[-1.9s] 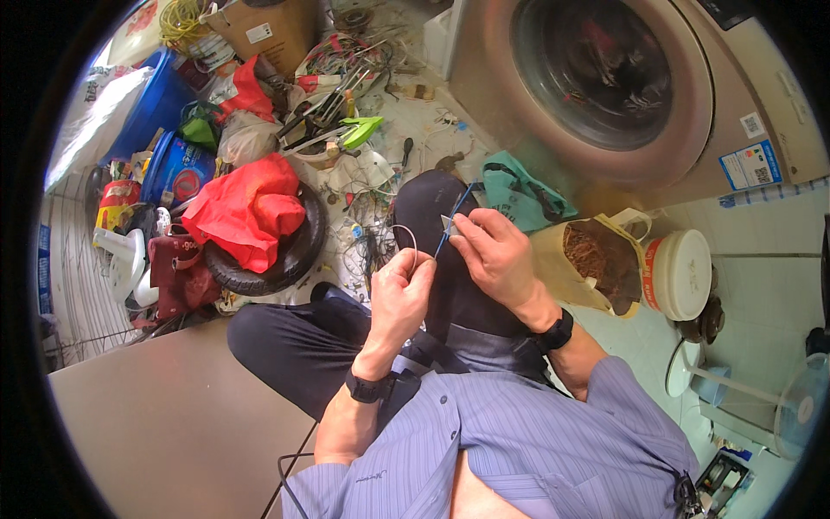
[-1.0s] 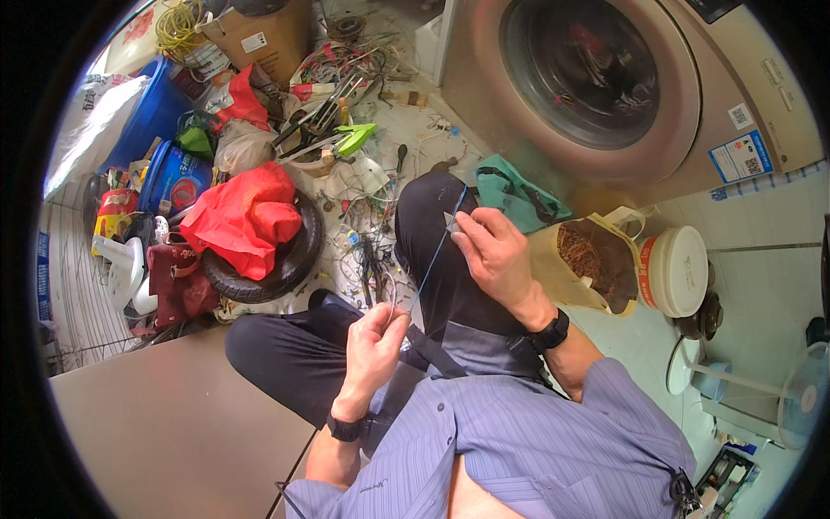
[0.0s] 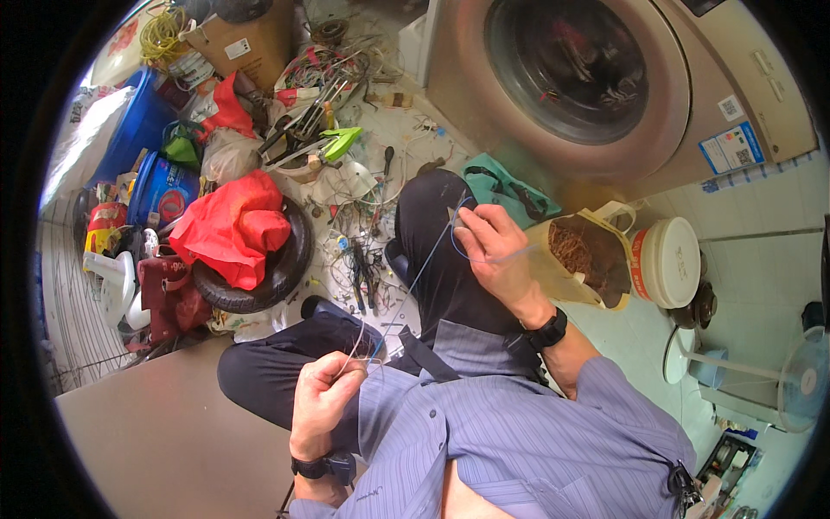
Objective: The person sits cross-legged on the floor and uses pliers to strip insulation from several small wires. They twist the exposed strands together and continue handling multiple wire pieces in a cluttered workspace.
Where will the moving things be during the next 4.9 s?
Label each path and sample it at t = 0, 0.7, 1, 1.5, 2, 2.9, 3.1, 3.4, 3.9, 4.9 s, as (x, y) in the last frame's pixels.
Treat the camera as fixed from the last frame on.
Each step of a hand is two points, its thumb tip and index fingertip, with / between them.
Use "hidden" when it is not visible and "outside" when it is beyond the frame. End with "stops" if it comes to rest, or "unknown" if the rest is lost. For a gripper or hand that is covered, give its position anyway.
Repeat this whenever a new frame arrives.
metal utility knife: (455, 218) (452, 216) (461, 234) (394, 261) (467, 218) (429, 239) (429, 240) (427, 239) (430, 238) (431, 248)
thin blue wire: (418, 278) (384, 279) (356, 252) (379, 235) (427, 232) (430, 216) stops
thin pinkish-brown wire: (359, 340) (305, 337) (296, 307) (336, 263) (403, 200) (386, 220) (386, 220) (387, 219) (387, 222) (389, 229)
left hand: (357, 374)/(357, 378) (301, 378)/(302, 384) (307, 328)/(313, 338) (356, 271)/(362, 276) (418, 232)/(422, 234) (413, 245)/(416, 250) (413, 245)/(416, 250) (413, 244)/(416, 249) (413, 252)/(416, 255) (418, 252)/(421, 255)
right hand: (461, 233)/(465, 214) (458, 231)/(463, 214) (449, 245)/(453, 226) (389, 277)/(387, 246) (460, 230)/(469, 205) (438, 253)/(438, 232) (437, 253)/(438, 232) (438, 251)/(437, 231) (440, 250)/(442, 230) (441, 261)/(442, 240)

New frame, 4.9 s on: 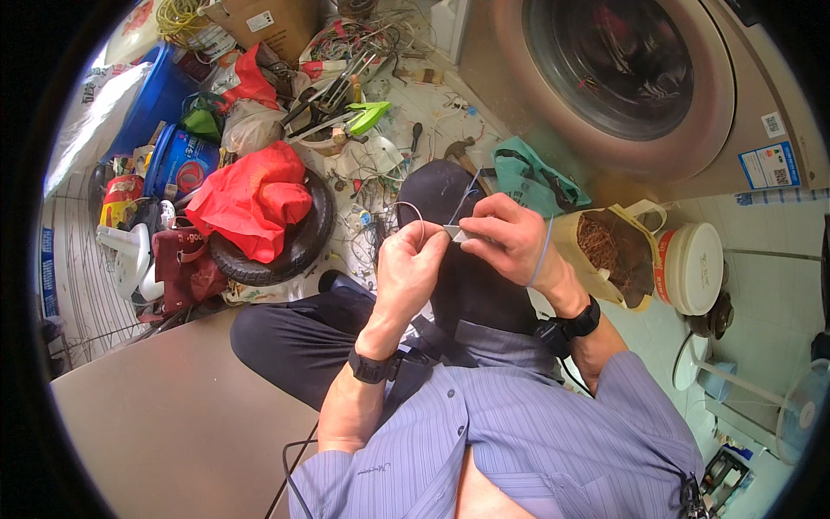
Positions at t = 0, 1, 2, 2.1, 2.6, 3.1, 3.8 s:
metal utility knife: (458, 234) (477, 229) (441, 216) (440, 216) (437, 219) (437, 230) (469, 189)
thin blue wire: (463, 201) (465, 209) (424, 187) (421, 188) (419, 189) (492, 250) (420, 205)
thin pinkish-brown wire: (415, 210) (414, 210) (384, 214) (384, 214) (387, 212) (378, 216) (373, 217)
left hand: (443, 236)/(446, 239) (443, 235)/(448, 239) (404, 237)/(408, 242) (403, 236)/(407, 240) (403, 237)/(408, 241) (396, 234)/(404, 234) (384, 234)/(390, 235)
right hand: (467, 247)/(470, 226) (476, 238)/(476, 223) (418, 230)/(420, 234) (418, 234)/(418, 235) (417, 236)/(419, 234) (411, 230)/(404, 218) (443, 188)/(435, 186)

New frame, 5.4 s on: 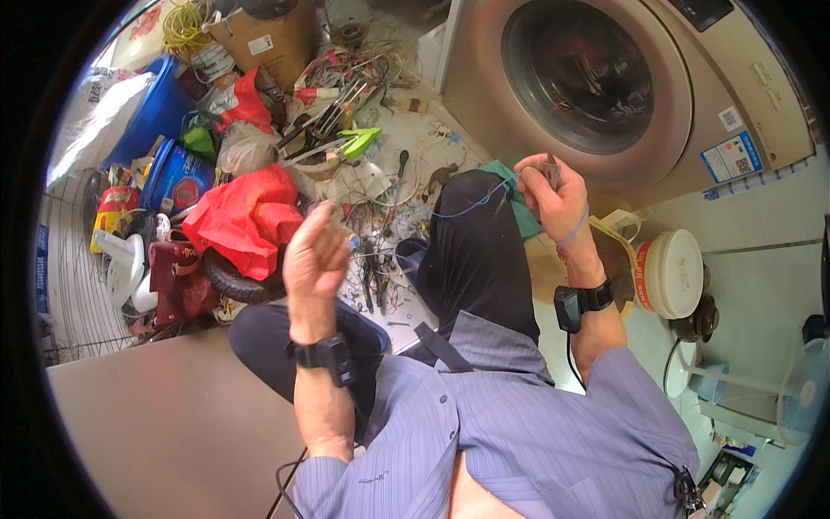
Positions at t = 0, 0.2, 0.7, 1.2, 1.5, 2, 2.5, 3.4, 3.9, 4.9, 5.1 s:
metal utility knife: (551, 173) (550, 176) (613, 204) (568, 193) (540, 184) (520, 181) (472, 204) (480, 189) (489, 191) (570, 185) (560, 191)
thin blue wire: (486, 199) (482, 202) (523, 228) (498, 232) (489, 230) (456, 221) (521, 236) (445, 215) (445, 217) (497, 214) (496, 220)
thin pinkish-brown wire: (353, 223) (397, 208) (242, 235) (421, 270) (439, 215) (429, 215) (399, 212) (401, 215) (388, 217) (294, 242) (312, 249)
left hand: (315, 213)/(321, 210) (359, 202)/(371, 200) (182, 272)/(184, 270) (418, 214)/(423, 199) (465, 248)/(472, 240) (460, 239)/(469, 248) (433, 223)/(440, 233) (438, 240)/(447, 238) (424, 229)/(432, 237) (216, 247)/(225, 249) (239, 235)/(248, 237)
right hand: (527, 171)/(518, 174) (521, 172)/(514, 174) (592, 196)/(587, 196) (547, 192)/(539, 193) (514, 186)/(506, 188) (494, 185)/(484, 180) (445, 209)/(442, 202) (447, 193)/(445, 200) (456, 194)/(454, 202) (546, 174)/(540, 182) (535, 180)/(530, 189)

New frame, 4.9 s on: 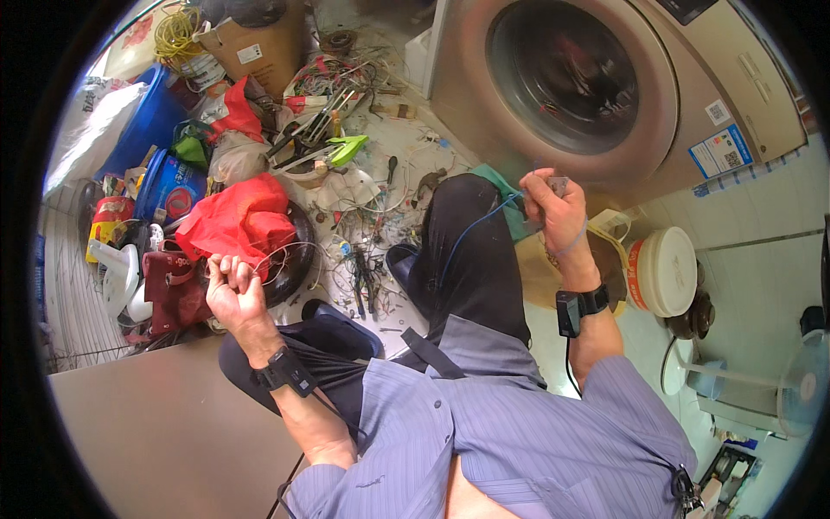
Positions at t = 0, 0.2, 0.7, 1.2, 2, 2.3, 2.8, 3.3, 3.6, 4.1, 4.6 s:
metal utility knife: (555, 187) (545, 192) (551, 186) (537, 163) (542, 140) (354, 163) (368, 195) (377, 216) (380, 224) (386, 207) (468, 147)
thin blue wire: (482, 218) (482, 224) (472, 229) (471, 220) (472, 175) (272, 167) (346, 246) hidden hidden hidden hidden
thin pinkish-brown wire: (283, 250) (301, 257) (389, 272) (403, 248) (366, 215) (400, 279) (403, 295) (388, 283) (378, 275) (396, 289) (375, 265)
left hand: (207, 256)/(216, 258) (230, 245)/(238, 247) (406, 246)/(420, 249) (434, 273)/(437, 284) (341, 232)/(344, 244) (362, 221)/(367, 232) (382, 213)/(390, 221) (386, 220)/(393, 230) (375, 227)/(383, 232) (364, 230)/(382, 216) (330, 228)/(341, 207)
right hand: (530, 176)/(525, 185) (520, 182)/(515, 192) (533, 172)/(526, 178) (516, 150)/(510, 156) (526, 116)/(521, 121) (307, 165)/(281, 159) (335, 274)/(338, 270) (311, 270)/(307, 263) (375, 250)/(359, 216) (376, 220)/(379, 212) (434, 151)/(437, 156)

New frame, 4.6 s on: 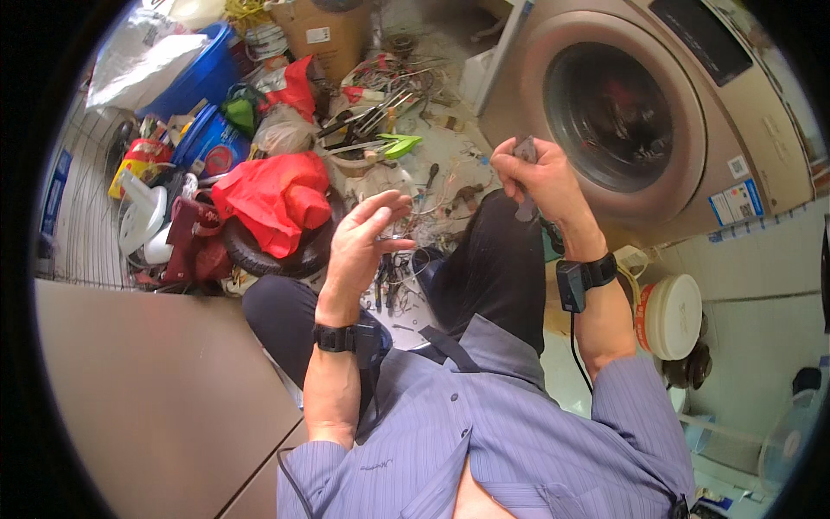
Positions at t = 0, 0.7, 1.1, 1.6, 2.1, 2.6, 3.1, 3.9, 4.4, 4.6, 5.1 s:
metal utility knife: (525, 162) (730, 244) (712, 286) (654, 265) (432, 207) (505, 113) (516, 90) (497, 203) (468, 219) (461, 220) (458, 218)
thin pinkish-brown wire: (418, 253) (356, 239) (375, 229) (382, 216) (391, 198) (459, 187) (466, 169) (440, 210) (449, 223) stops
left hand: (384, 209)/(396, 194) (329, 191)/(340, 186) (355, 189)/(363, 186) (360, 188)/(379, 200) (426, 234)/(427, 255) (435, 260)/(440, 274) (429, 245)/(433, 260) (430, 241)/(434, 262) (442, 236)/(433, 249) (443, 236)/(435, 250) (447, 236)/(441, 251)
right hand: (496, 160)/(496, 165) (715, 223)/(712, 223) (702, 271)/(700, 274) (641, 262)/(642, 257) (404, 217)/(404, 227) (483, 106)/(484, 113) (501, 73)/(503, 77) (494, 169)/(477, 181) (468, 229)/(471, 209) (465, 232)/(466, 215) (463, 231)/(465, 214)

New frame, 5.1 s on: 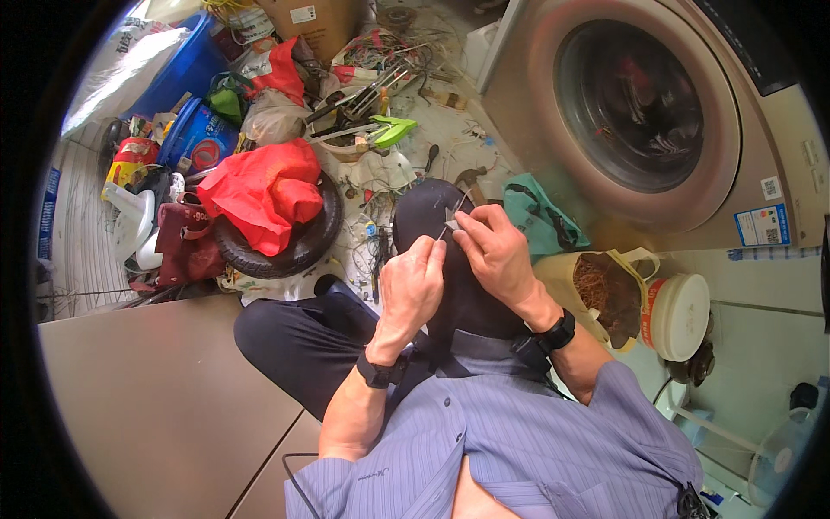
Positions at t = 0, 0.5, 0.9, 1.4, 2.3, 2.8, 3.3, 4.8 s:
metal utility knife: (453, 222) (453, 222) (455, 222) (463, 219) (477, 214) (483, 210) (469, 212) (480, 215)
thin pinkish-brown wire: (444, 231) (442, 240) (440, 242) (434, 260) (404, 293) (371, 306) (461, 247) (438, 226)
left hand: (441, 242)/(434, 257) (439, 256)/(432, 270) (436, 259)/(430, 275) (413, 306)/(407, 319) (340, 396)/(333, 400) (229, 451)/(235, 452) (374, 250)/(378, 258) (437, 249)/(439, 253)

